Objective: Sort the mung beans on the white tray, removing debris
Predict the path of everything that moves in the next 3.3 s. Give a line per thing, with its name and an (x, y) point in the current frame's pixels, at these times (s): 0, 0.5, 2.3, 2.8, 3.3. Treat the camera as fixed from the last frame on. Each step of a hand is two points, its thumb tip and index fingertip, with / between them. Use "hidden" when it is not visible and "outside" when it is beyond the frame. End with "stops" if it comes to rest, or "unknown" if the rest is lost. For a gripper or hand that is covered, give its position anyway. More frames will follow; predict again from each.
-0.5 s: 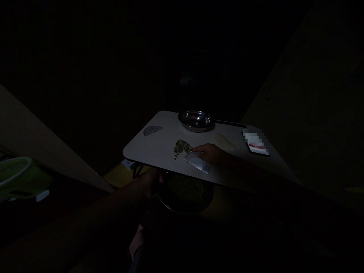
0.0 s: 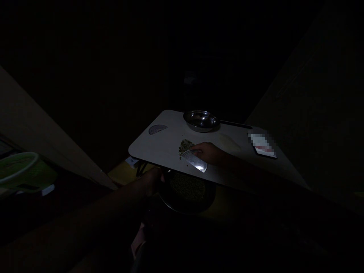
clear plastic scraper: (195, 162) (184, 167) (204, 159) (200, 160) (198, 161)
right hand: (195, 154)/(189, 151) (183, 163)/(176, 160) (202, 152)/(196, 150) (200, 154)/(194, 151) (199, 154)/(193, 151)

